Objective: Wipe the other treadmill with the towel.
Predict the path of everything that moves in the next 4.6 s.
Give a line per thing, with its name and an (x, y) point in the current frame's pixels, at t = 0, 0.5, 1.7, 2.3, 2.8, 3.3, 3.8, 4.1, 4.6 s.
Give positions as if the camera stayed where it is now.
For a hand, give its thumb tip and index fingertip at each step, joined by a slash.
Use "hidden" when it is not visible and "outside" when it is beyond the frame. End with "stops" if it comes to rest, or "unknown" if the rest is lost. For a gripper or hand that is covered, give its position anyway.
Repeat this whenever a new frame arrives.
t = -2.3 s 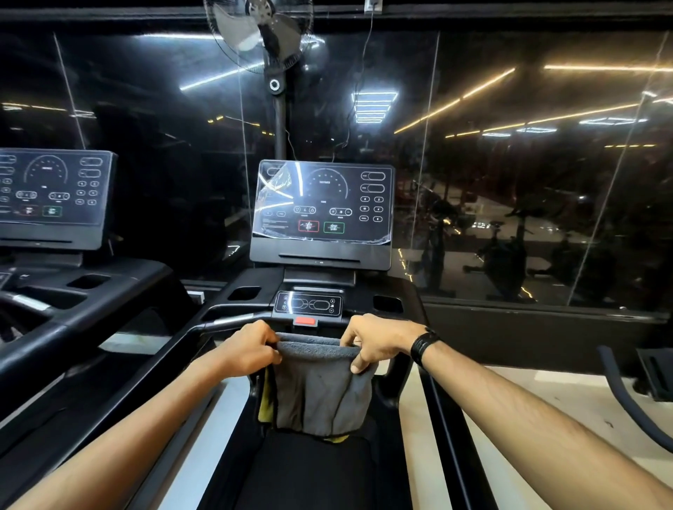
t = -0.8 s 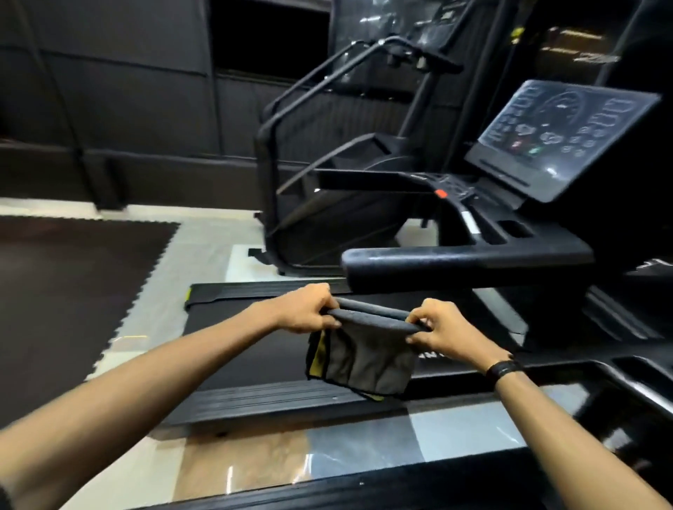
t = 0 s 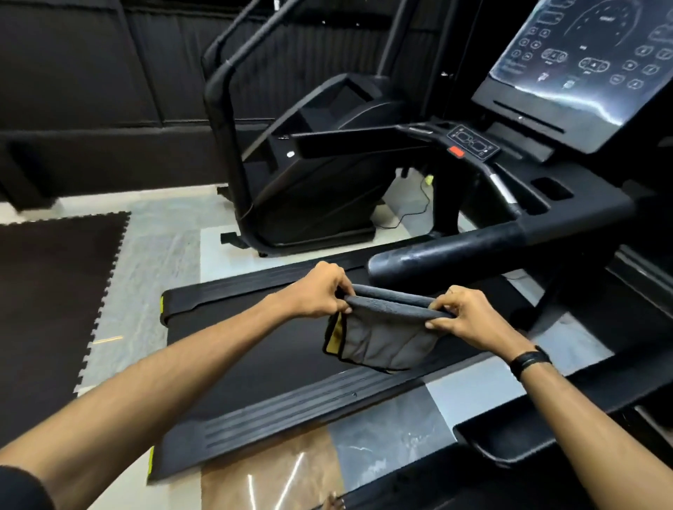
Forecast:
grey and yellow towel: (385, 329) (400, 279) (386, 264) (391, 271) (388, 269) (384, 261) (407, 277) (402, 293) (425, 290)
left hand: (348, 305)/(352, 298) (381, 249)/(374, 246) (400, 225)/(395, 225) (402, 240)/(399, 237) (405, 240)/(399, 236) (404, 240)/(398, 236) (417, 230)/(415, 243) (421, 233)/(418, 245) (418, 237)/(415, 251)
right hand: (428, 328)/(429, 318) (442, 285)/(443, 277) (432, 271)/(432, 268) (442, 277)/(441, 272) (422, 261)/(445, 270) (385, 237)/(417, 266) (429, 277)/(428, 284) (417, 291)/(419, 296) (436, 281)/(431, 295)

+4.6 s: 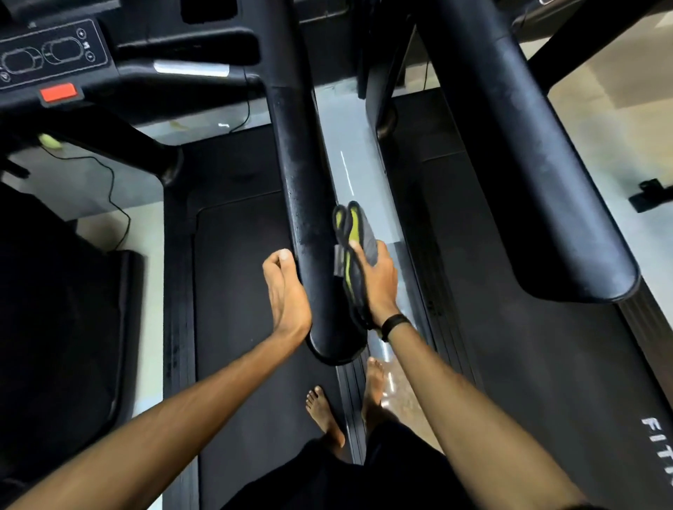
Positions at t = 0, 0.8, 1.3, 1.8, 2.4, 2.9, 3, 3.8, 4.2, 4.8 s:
grey and yellow towel: (355, 263) (358, 249) (323, 231) (356, 247) (320, 169) (342, 234) (333, 220) (336, 183) (317, 123) (308, 125)
left hand: (283, 252)/(293, 259) (280, 255)/(295, 263) (249, 224)/(267, 231) (249, 204)/(264, 213) (241, 181)/(258, 192) (253, 148)/(266, 158) (251, 140)/(263, 147) (273, 71)/(285, 81) (272, 51)/(282, 69) (273, 31)/(280, 50)
right hand: (352, 245)/(359, 255) (349, 232)/(351, 237) (292, 216)/(317, 206) (351, 224)/(352, 234) (313, 152)/(331, 160) (328, 210)/(348, 220) (313, 193)/(336, 204) (331, 159)/(344, 178) (313, 104)/(327, 120) (287, 91)/(317, 105)

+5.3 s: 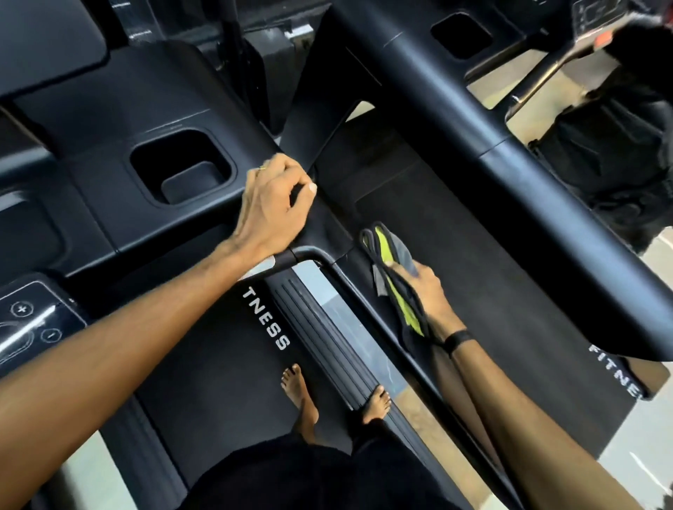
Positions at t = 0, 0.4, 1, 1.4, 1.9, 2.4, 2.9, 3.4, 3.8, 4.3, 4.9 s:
grey and yellow towel: (397, 284) (368, 253) (399, 286) (386, 269) (384, 267) (430, 317) (388, 272) (330, 207) (375, 252) (345, 214) (327, 197)
left hand: (308, 183)/(307, 191) (324, 170)/(320, 179) (347, 182)/(341, 191) (358, 190)/(348, 193) (372, 196)/(364, 203) (356, 178)/(349, 186) (320, 151)/(311, 169) (291, 128)/(287, 148) (268, 126)/(267, 145) (255, 105)/(257, 123) (266, 99)/(262, 109)
right hand: (388, 259)/(388, 263) (337, 228)/(360, 231) (375, 261)/(394, 265) (377, 265)/(372, 270) (357, 229)/(364, 234) (405, 293)/(418, 294) (379, 252)/(380, 260) (310, 182)/(323, 184) (356, 226)/(369, 235) (336, 202)/(338, 217) (322, 181)/(325, 194)

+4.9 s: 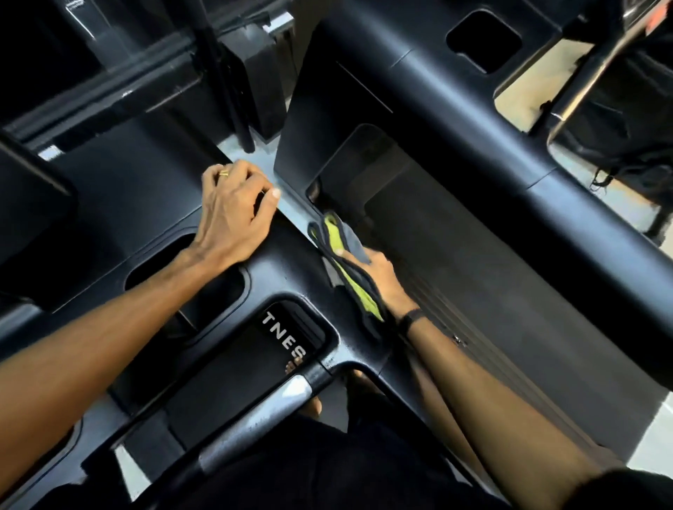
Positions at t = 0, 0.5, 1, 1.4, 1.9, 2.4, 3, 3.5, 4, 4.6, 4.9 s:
grey and yellow towel: (350, 270) (314, 239) (328, 276) (378, 298) (291, 218) (313, 248) (311, 236) (295, 215) (254, 193) (277, 213) (194, 132)
left hand: (270, 185)/(265, 191) (251, 170)/(248, 178) (241, 166)/(242, 177) (239, 166)/(243, 180) (220, 160)/(234, 170) (178, 179)/(171, 175) (172, 175)/(168, 177) (171, 172)/(170, 176) (175, 174)/(166, 164) (178, 175)/(152, 144) (176, 169)/(138, 134)
right hand: (343, 257)/(347, 263) (305, 221)/(316, 230) (290, 251)/(318, 245) (358, 275)/(364, 284) (278, 198)/(290, 208) (273, 224)/(301, 214) (291, 211)/(308, 221) (282, 199)/(285, 210) (213, 170)/(244, 165) (231, 194)/(259, 173) (161, 116)/(180, 110)

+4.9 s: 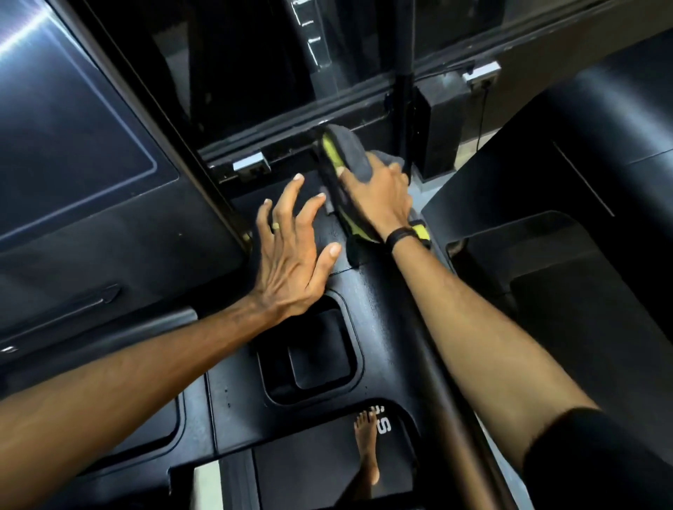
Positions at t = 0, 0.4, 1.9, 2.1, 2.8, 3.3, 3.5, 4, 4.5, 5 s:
grey and yellow towel: (364, 189) (407, 274) (321, 200) (303, 256) (340, 225) (390, 261) (384, 306) (404, 313) (414, 283) (262, 340)
left hand: (335, 236)/(316, 195) (339, 241)/(327, 202) (319, 336)/(305, 350) (310, 360)/(289, 373) (248, 354)/(234, 383) (232, 323)/(209, 353) (227, 320)/(203, 351) (232, 319)/(207, 351) (232, 321)/(206, 353) (150, 311)/(178, 336)
right hand: (341, 172)/(359, 166) (375, 251)/(398, 240) (283, 203)/(293, 185) (251, 274)/(267, 251) (303, 228)/(323, 214) (358, 253)/(385, 238) (343, 284)/(371, 265) (374, 294)/(405, 293) (390, 267)/(416, 270) (203, 338)/(224, 317)

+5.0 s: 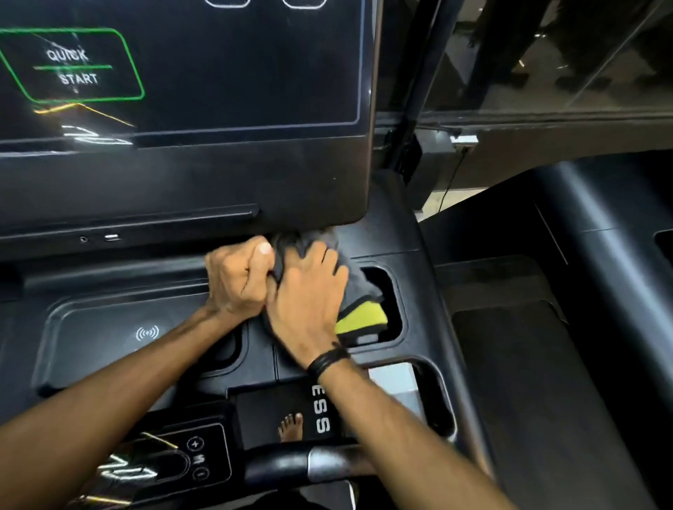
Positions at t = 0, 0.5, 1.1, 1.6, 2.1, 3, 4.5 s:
grey and yellow towel: (326, 292) (420, 353) (372, 325) (375, 336) (371, 337) (378, 347) (221, 308)
left hand: (260, 239)/(262, 270) (292, 266)/(271, 288) (295, 271)/(275, 293) (288, 268)/(269, 293) (285, 263)/(270, 287) (279, 259)/(268, 285) (12, 353)/outside
right hand: (273, 279)/(293, 266) (388, 343)/(399, 316) (319, 315)/(346, 315) (311, 317)/(357, 344) (313, 314)/(358, 337) (323, 306)/(361, 346) (162, 307)/(139, 276)

